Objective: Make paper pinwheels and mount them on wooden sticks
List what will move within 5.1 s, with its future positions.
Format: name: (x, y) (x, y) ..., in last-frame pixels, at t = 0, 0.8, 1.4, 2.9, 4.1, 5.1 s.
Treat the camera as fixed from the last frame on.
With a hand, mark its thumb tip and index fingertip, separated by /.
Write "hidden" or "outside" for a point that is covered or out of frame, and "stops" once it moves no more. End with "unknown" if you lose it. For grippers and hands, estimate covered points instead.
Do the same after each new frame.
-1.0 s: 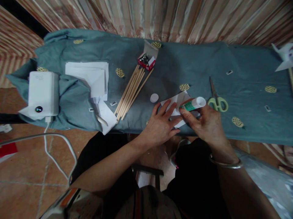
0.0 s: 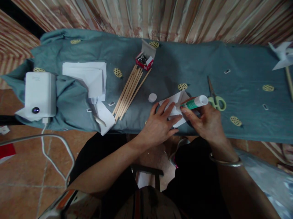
green and white glue stick: (195, 103) (192, 100) (219, 98) (197, 105) (154, 89) (155, 89)
white glue stick cap: (152, 97) (152, 97) (152, 97) (175, 105) hidden (143, 94)
white paper for a pinwheel: (177, 107) (177, 106) (184, 110) (187, 115) (187, 115) (187, 109)
left hand: (177, 131)/(180, 117) (177, 131)/(181, 117) (176, 121)/(177, 107) (179, 110)/(174, 100) (153, 100)/(156, 89) (170, 120)/(172, 118)
right hand: (182, 109)/(185, 104) (178, 106)/(183, 104) (225, 92)/(213, 97) (201, 104)/(197, 103) (193, 115)/(189, 111) (186, 126)/(181, 116)

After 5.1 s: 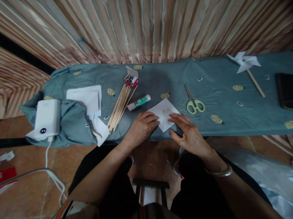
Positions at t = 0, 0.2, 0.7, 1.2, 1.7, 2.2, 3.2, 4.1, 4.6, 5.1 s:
white paper for a pinwheel: (164, 114) (164, 115) (162, 117) (162, 116) (162, 115) (162, 116) (163, 117) (159, 118) (159, 122) (158, 122)
left hand: (158, 126)/(160, 124) (158, 126)/(160, 124) (160, 128)/(162, 126) (160, 128)/(165, 127) (160, 128)/(165, 127) (161, 127)/(165, 126) (160, 127)/(163, 126) (159, 132)/(160, 131) (159, 134)/(161, 130) (159, 135)/(163, 132)
right hand: (172, 129)/(167, 122) (171, 133)/(167, 123) (167, 126)/(166, 126) (166, 125)/(166, 126) (167, 125)/(166, 126) (168, 124)/(164, 123) (177, 120)/(169, 111) (175, 129)/(166, 126) (167, 129)/(164, 130) (165, 127)/(163, 127)

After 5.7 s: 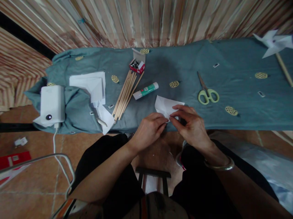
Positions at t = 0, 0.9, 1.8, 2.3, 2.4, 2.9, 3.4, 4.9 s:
left hand: (166, 124)/(169, 123) (165, 124)/(170, 123) (161, 119)/(165, 118) (168, 127)/(168, 120) (167, 126)/(168, 121) (164, 124)/(166, 125) (164, 126)/(168, 121) (162, 123)/(166, 122)
right hand: (172, 117)/(170, 118) (174, 119)/(164, 115) (182, 111)/(175, 106) (178, 117)/(173, 115) (178, 118)/(174, 117) (177, 123)/(173, 119) (169, 118)/(167, 119) (171, 119)/(161, 116)

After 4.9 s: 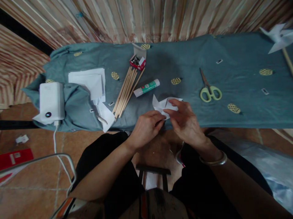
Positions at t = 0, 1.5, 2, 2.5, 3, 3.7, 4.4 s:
left hand: (163, 121)/(167, 120) (169, 123)/(168, 117) (168, 122)/(167, 120) (167, 124)/(168, 122) (169, 127)/(173, 123) (168, 125)/(174, 122) (168, 125)/(174, 122)
right hand: (172, 116)/(162, 113) (182, 110)/(181, 104) (186, 111)/(182, 107) (179, 117)/(179, 116) (175, 114)/(173, 115) stops

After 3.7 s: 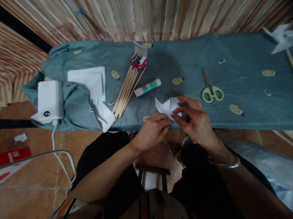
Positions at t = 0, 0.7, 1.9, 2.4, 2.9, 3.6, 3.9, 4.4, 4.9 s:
white paper for a pinwheel: (168, 109) (168, 109) (168, 109) (167, 109) (168, 110) (166, 111) (166, 110) (160, 112) (160, 112)
left hand: (169, 125)/(175, 123) (169, 125)/(175, 123) (169, 125)/(175, 123) (169, 124)/(174, 123) (163, 120)/(169, 119) (153, 112)/(158, 111) (155, 113)/(153, 103) (162, 117)/(162, 110) (166, 117)/(162, 110)
right hand: (174, 115)/(173, 115) (175, 115)/(172, 115) (174, 116)/(168, 113) (177, 118)/(164, 109) (176, 118)/(164, 112) (174, 122)/(166, 113) (173, 117)/(165, 113) (168, 122)/(157, 113) (172, 124)/(160, 114)

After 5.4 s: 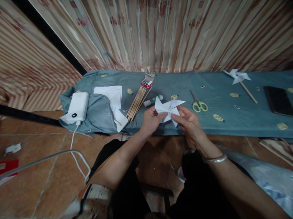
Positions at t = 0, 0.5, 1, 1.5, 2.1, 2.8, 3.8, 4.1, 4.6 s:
white paper for a pinwheel: (168, 111) (169, 111) (167, 109) (154, 99) (151, 97) (150, 97) (163, 93) (167, 93) (171, 94)
small metal thumbtack: hidden hidden hidden hidden hidden hidden (178, 110) (182, 107) (190, 102)
left hand: (170, 114)/(166, 110) (171, 113)/(167, 108) (169, 111)/(166, 107) (157, 100)/(153, 99) (152, 96)/(149, 96) (150, 96)/(146, 96) (165, 93)/(160, 93) (169, 92)/(164, 92) (171, 95)/(168, 93)
right hand: (172, 115)/(174, 107) (169, 115)/(172, 108) (170, 113)/(173, 106) (171, 106)/(172, 106) (150, 84)/(147, 84) unknown

